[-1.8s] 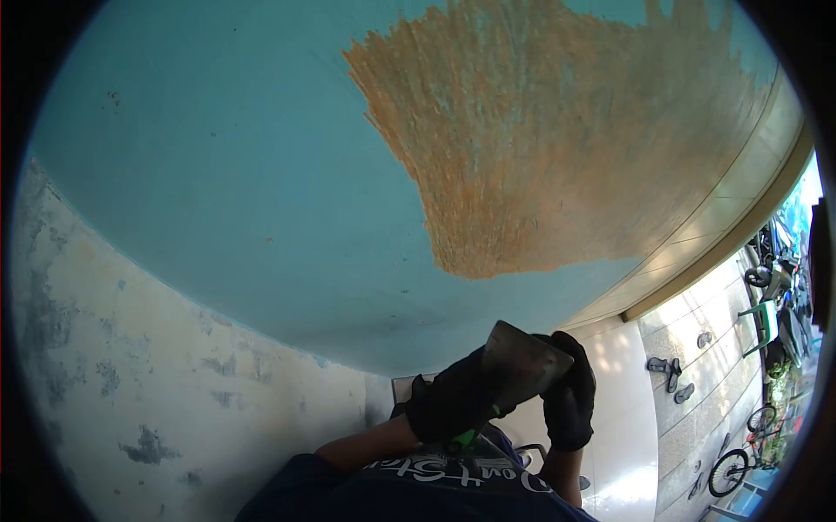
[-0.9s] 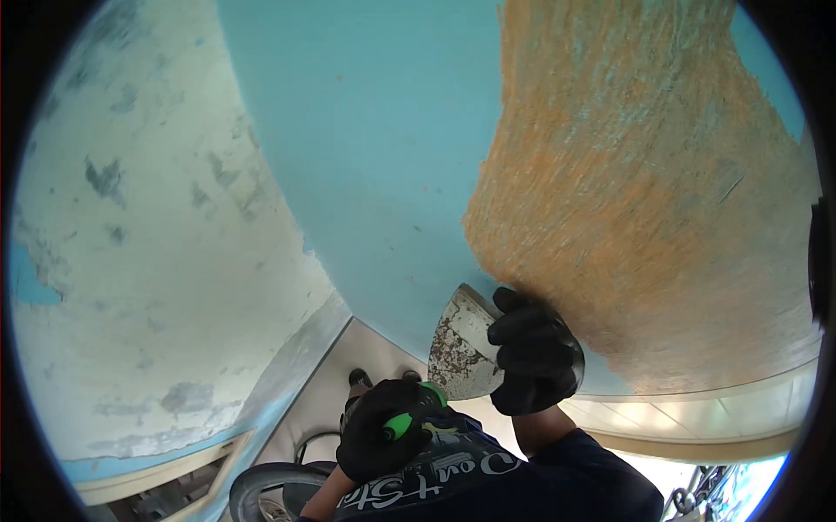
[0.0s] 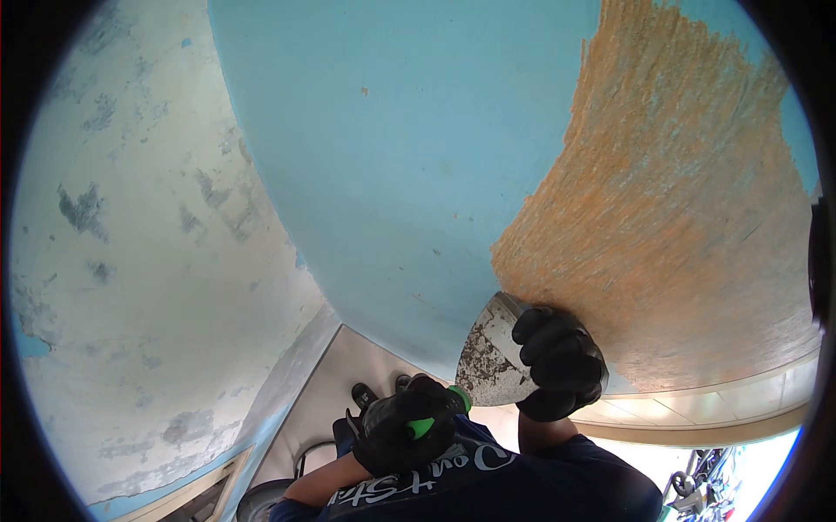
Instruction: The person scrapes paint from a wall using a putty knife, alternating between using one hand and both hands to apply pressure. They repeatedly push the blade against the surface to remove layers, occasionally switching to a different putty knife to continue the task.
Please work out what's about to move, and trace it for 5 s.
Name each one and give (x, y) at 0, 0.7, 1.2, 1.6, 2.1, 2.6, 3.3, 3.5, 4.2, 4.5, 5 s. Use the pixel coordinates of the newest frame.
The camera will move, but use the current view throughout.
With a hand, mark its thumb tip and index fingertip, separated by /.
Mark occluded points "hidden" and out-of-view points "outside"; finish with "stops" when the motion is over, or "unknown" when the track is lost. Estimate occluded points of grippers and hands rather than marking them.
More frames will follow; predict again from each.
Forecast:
putty knife with green and black handle: (479, 381) (483, 382) (481, 381) (483, 380) (481, 381) (472, 357) (462, 367) (460, 363) (452, 365) (458, 350) (446, 365)
left hand: (452, 424)/(446, 412) (462, 429)/(451, 401) (458, 426)/(445, 401) (449, 413)/(441, 400) (451, 422)/(440, 401) (446, 400)/(439, 378) (433, 411)/(428, 386) (427, 398)/(423, 375) (415, 408)/(407, 388) (420, 393)/(411, 370) (407, 408)/(401, 390)
right hand: (552, 390)/(541, 384) (552, 384)/(543, 386) (543, 385)/(541, 383) (548, 374)/(542, 376) (535, 390)/(537, 381) (499, 355)/(528, 369) (497, 375)/(533, 379) (493, 353)/(528, 365) (515, 344)/(519, 358) (506, 334)/(514, 348) (494, 377)/(498, 386)

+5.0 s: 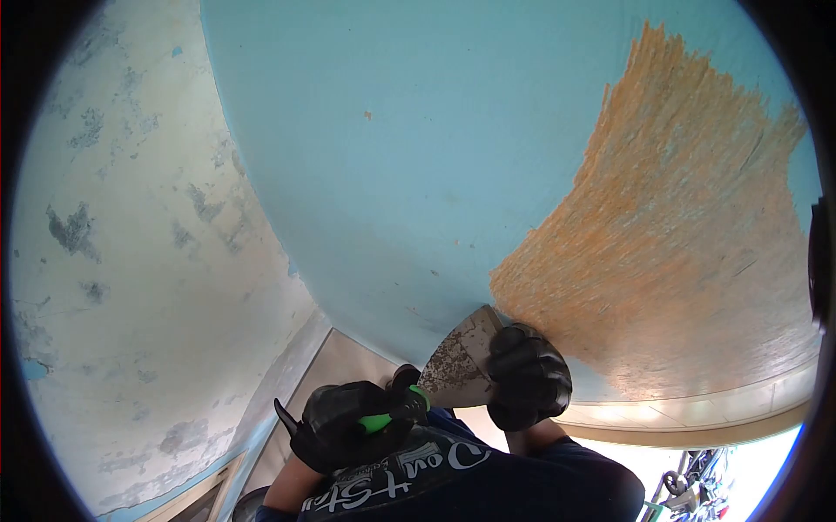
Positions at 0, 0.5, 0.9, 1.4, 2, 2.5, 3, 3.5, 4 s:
putty knife with green and black handle: (443, 381) (440, 365) (428, 372) (476, 365) (465, 390) (468, 392) (466, 378) (465, 372) (465, 390)
left hand: (405, 422)/(398, 405) (396, 404)/(400, 379) (385, 405)/(388, 383) (422, 406)/(426, 380) (438, 431)/(428, 412) (439, 431)/(426, 412) (438, 417)/(423, 398) (437, 407)/(423, 389) (433, 423)/(423, 406)
right hand: (491, 394)/(494, 402) (483, 359)/(492, 367) (477, 388)/(490, 394) (547, 400)/(541, 403) (526, 399)/(525, 396) (520, 395)/(526, 397) (523, 393)/(530, 392) (527, 385)/(530, 386) (518, 414)/(525, 392)

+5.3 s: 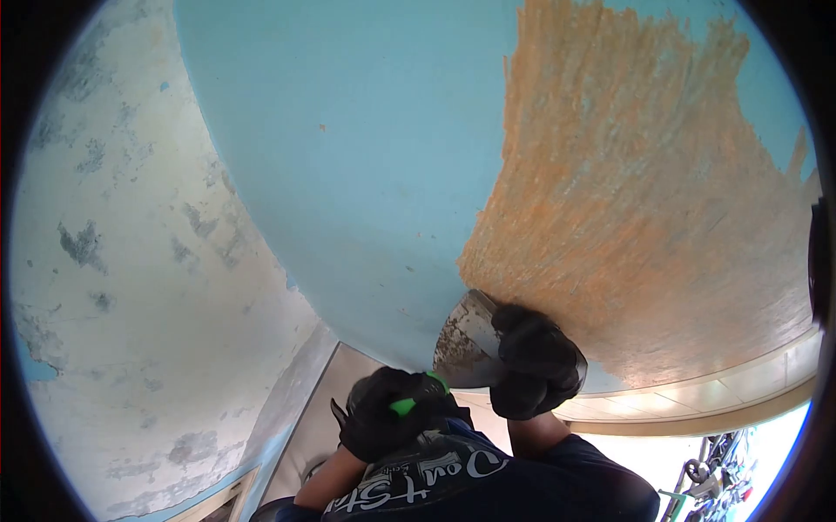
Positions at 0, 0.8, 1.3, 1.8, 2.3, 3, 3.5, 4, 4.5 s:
putty knife with green and black handle: (456, 363) (449, 370) (445, 378) (439, 369) (433, 377) (438, 380) (433, 374) (421, 370) (428, 371)
left hand: (433, 407)/(418, 388) (427, 410)/(410, 391) (420, 419)/(404, 403) (413, 411)/(400, 387) (406, 418)/(390, 394) (415, 420)/(397, 404) (410, 412)/(390, 395) (394, 407)/(379, 390) (405, 406)/(390, 386)
right hand: (511, 367)/(509, 370) (519, 376)/(510, 368) (503, 371)/(495, 380) (492, 368)/(501, 383) (499, 361)/(487, 362) (500, 370)/(494, 384) (486, 366)/(485, 378) (477, 370)/(467, 386) (479, 367)/(475, 384)

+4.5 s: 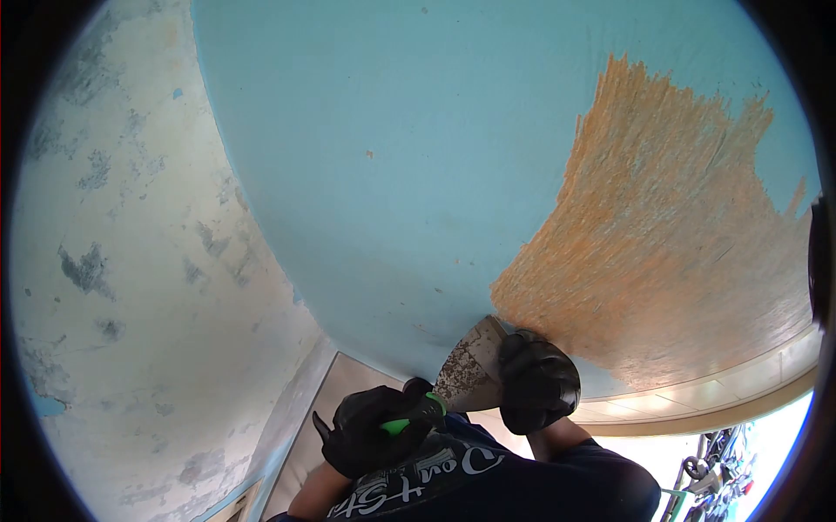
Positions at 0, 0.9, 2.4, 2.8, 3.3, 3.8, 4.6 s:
putty knife with green and black handle: (456, 386) (472, 395) (412, 410) (427, 438) (420, 458) (460, 475) (449, 456)
left hand: (431, 420)/(416, 402) (445, 435)/(431, 416) (395, 441)/(387, 415) (405, 457)/(413, 444) (402, 475)/(422, 452) (344, 421)/(343, 415) (400, 509)/(423, 451)
right hand: (507, 381)/(504, 397) (537, 384)/(533, 393) (454, 433)/(452, 435) (405, 444)/(408, 421) (434, 459)/(457, 431) (450, 463)/(486, 440) (459, 443)/(494, 427)

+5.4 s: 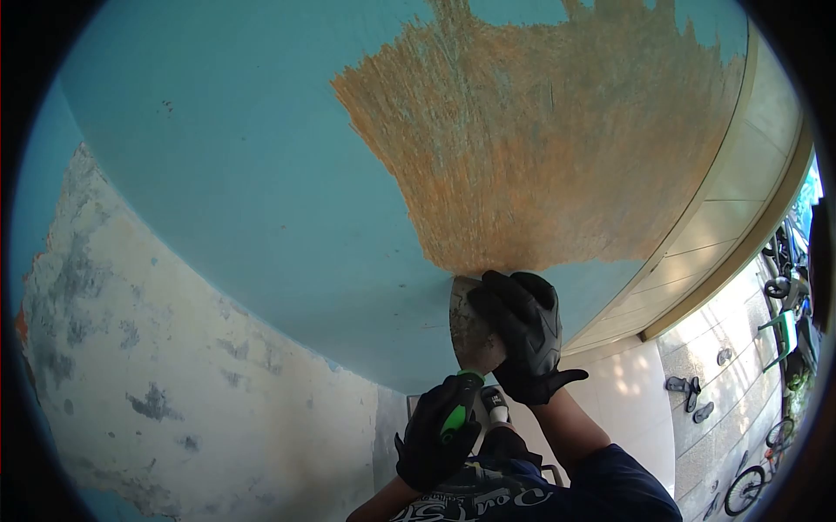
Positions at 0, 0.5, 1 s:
putty knife with green and black handle: (473, 355) (476, 351) (460, 324)
left hand: (473, 419)/(458, 382) (480, 413)/(461, 383) (455, 394)/(435, 365)
right hand: (483, 330)/(478, 295) (484, 332)/(472, 298) (470, 309)/(470, 267)

